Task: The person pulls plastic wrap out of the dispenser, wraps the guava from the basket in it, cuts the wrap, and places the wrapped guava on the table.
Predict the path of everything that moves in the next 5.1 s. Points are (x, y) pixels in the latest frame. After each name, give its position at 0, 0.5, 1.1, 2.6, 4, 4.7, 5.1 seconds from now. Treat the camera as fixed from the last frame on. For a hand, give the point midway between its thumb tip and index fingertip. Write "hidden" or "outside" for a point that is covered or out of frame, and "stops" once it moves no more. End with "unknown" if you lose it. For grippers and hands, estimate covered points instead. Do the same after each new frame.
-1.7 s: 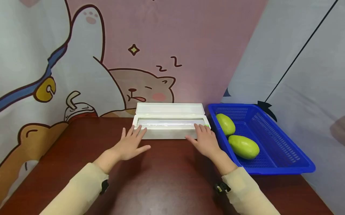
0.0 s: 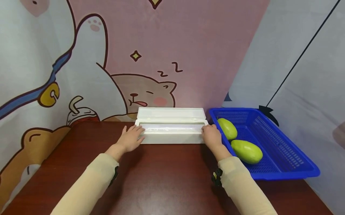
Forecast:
clear plastic wrap: (172, 129) (172, 129) (173, 129) (173, 127) (173, 124) (173, 121) (172, 119)
left hand: (148, 134) (147, 132) (147, 129) (149, 125) (145, 115) (142, 110) (141, 108)
right hand: (207, 130) (207, 128) (207, 127) (204, 124) (210, 114) (212, 109) (214, 106)

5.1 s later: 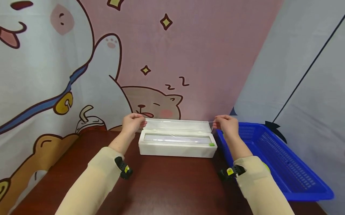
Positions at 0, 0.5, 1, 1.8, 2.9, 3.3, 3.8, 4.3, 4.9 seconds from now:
clear plastic wrap: (178, 130) (178, 129) (179, 126) (179, 123) (180, 118) (181, 117) (181, 119) (182, 126) (181, 130)
left hand: (148, 118) (146, 116) (147, 107) (145, 103) (144, 93) (144, 92) (148, 95) (153, 122) (146, 125)
right hand: (219, 119) (221, 116) (223, 111) (227, 107) (232, 97) (233, 96) (233, 99) (231, 111) (231, 126)

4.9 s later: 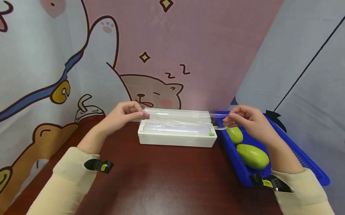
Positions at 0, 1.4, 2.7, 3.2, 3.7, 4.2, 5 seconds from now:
clear plastic wrap: (182, 121) (179, 155) (179, 164) (178, 166) (177, 169) (176, 167) (177, 166)
left hand: (146, 115) (146, 162) (152, 180) (152, 175) (152, 169) (154, 167) (156, 170)
right hand: (233, 117) (220, 171) (217, 194) (213, 191) (215, 193) (216, 187) (243, 150)

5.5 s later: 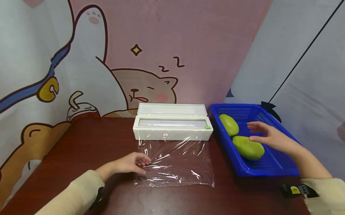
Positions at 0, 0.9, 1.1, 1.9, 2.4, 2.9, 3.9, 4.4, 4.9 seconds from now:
green guava: (249, 148) (249, 148) (249, 148) (248, 147) (250, 148) (255, 143) (251, 133) (236, 133) (213, 143)
right hand: (252, 131) (258, 142) (258, 144) (255, 146) (255, 146) (261, 139) (259, 130) (243, 129) (219, 138)

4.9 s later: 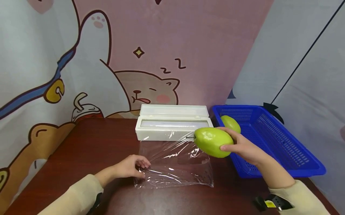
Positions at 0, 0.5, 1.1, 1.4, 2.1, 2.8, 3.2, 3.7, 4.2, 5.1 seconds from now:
clear plastic wrap: (175, 162) (175, 162) (175, 162) (175, 162) (175, 162) (175, 162) (173, 157) (173, 158) (173, 160) (173, 154)
green guava: (213, 143) (203, 147) (184, 153) (178, 158) (172, 160) (172, 161) (172, 161) (172, 161) (174, 164) (174, 161)
left hand: (151, 172) (150, 172) (153, 179) (154, 179) (154, 179) (151, 182) (150, 183) (150, 183) (151, 187) (151, 174)
right hand: (220, 138) (209, 142) (190, 149) (184, 154) (180, 156) (194, 162) (200, 183) (202, 184) (203, 187) (204, 173)

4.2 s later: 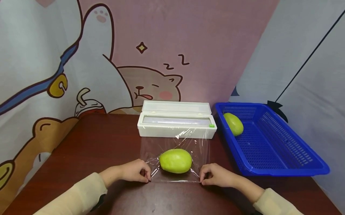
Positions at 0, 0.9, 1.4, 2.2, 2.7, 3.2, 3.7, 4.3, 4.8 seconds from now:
clear plastic wrap: (175, 156) (175, 151) (175, 151) (175, 150) (175, 148) (175, 148) stops
green guava: (176, 161) (175, 158) (176, 159) (176, 156) (175, 155) (175, 155) (178, 153) (179, 151) (179, 149)
left hand: (152, 183) (153, 170) (166, 161) (175, 155) (174, 152) (175, 152) (177, 148) (172, 141) (172, 156)
right hand: (205, 184) (205, 171) (205, 170) (207, 163) (204, 151) (186, 153) (188, 149) (188, 146) (189, 145)

